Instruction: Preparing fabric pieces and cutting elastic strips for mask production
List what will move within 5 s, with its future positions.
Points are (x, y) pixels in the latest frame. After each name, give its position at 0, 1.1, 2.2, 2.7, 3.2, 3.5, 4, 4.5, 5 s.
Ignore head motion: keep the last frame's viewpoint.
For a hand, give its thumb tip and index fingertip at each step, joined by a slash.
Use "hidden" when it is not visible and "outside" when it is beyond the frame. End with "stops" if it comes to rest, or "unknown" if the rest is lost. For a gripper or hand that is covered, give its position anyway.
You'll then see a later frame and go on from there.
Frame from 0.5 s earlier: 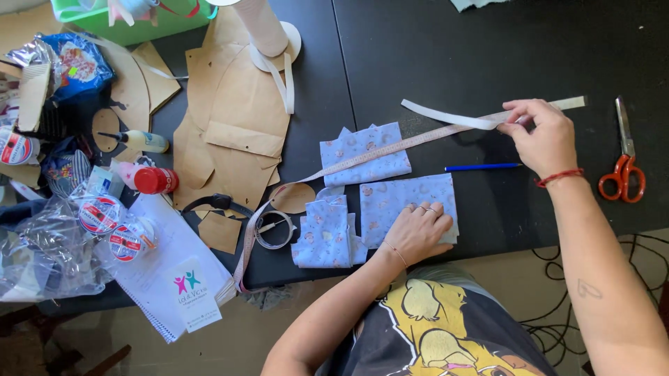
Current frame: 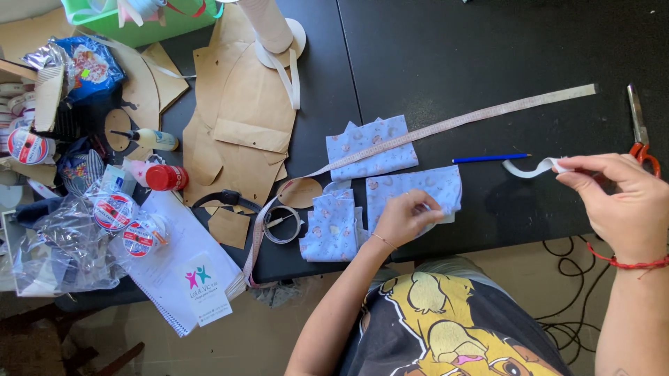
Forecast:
white elastic strip: (535, 170) (389, 197) (392, 194) (351, 201) (393, 204) (387, 205) (377, 202) (341, 210) (372, 205)
long light blue patterned fabric piece: (414, 194) (363, 209) (353, 198) (353, 198) (353, 198) (366, 195) (365, 196) (361, 191) (391, 194)
left hand: (436, 212)/(433, 212) (285, 229)/(285, 236) (302, 228)/(273, 219) (421, 213)/(419, 174) (365, 208)/(353, 211) (311, 222)/(292, 219) (308, 232)/(294, 235) (301, 231)/(295, 233) (301, 230)/(295, 237)
right hand: (561, 167)/(561, 160) (437, 187)/(438, 172) (423, 198)/(424, 193) (416, 204)/(419, 199) (415, 202)/(417, 195) (414, 200)/(419, 194) (400, 203)/(405, 198) (372, 206)/(373, 196) (454, 187)/(466, 175)

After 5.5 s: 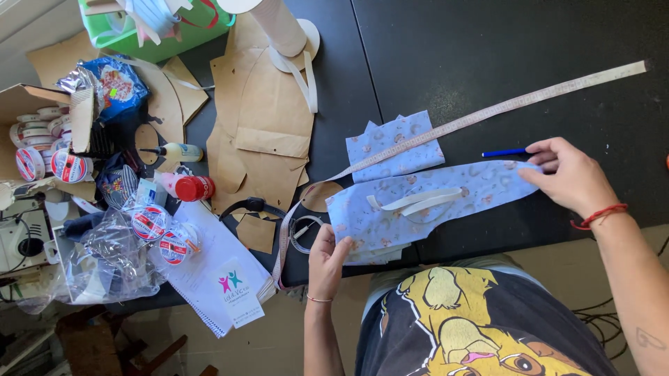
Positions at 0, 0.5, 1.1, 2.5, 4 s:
white elastic strip: (420, 201) (380, 213) hidden hidden hidden
long light blue patterned fabric piece: (429, 204) (360, 215) (411, 202) (228, 298) (237, 305)
folded blue patterned fabric with pointed corners: (394, 147) (394, 147) (394, 147) (394, 147) (432, 133)
left hand: (346, 237)/(343, 241) (302, 253)/(302, 228) (390, 218)/(385, 216) (337, 268)/(337, 277) (335, 257)/(332, 241)
right hand: (519, 174)/(527, 155) (434, 205)/(428, 200) (454, 198)/(460, 186) (396, 251)/(397, 237) (397, 125)/(397, 122)

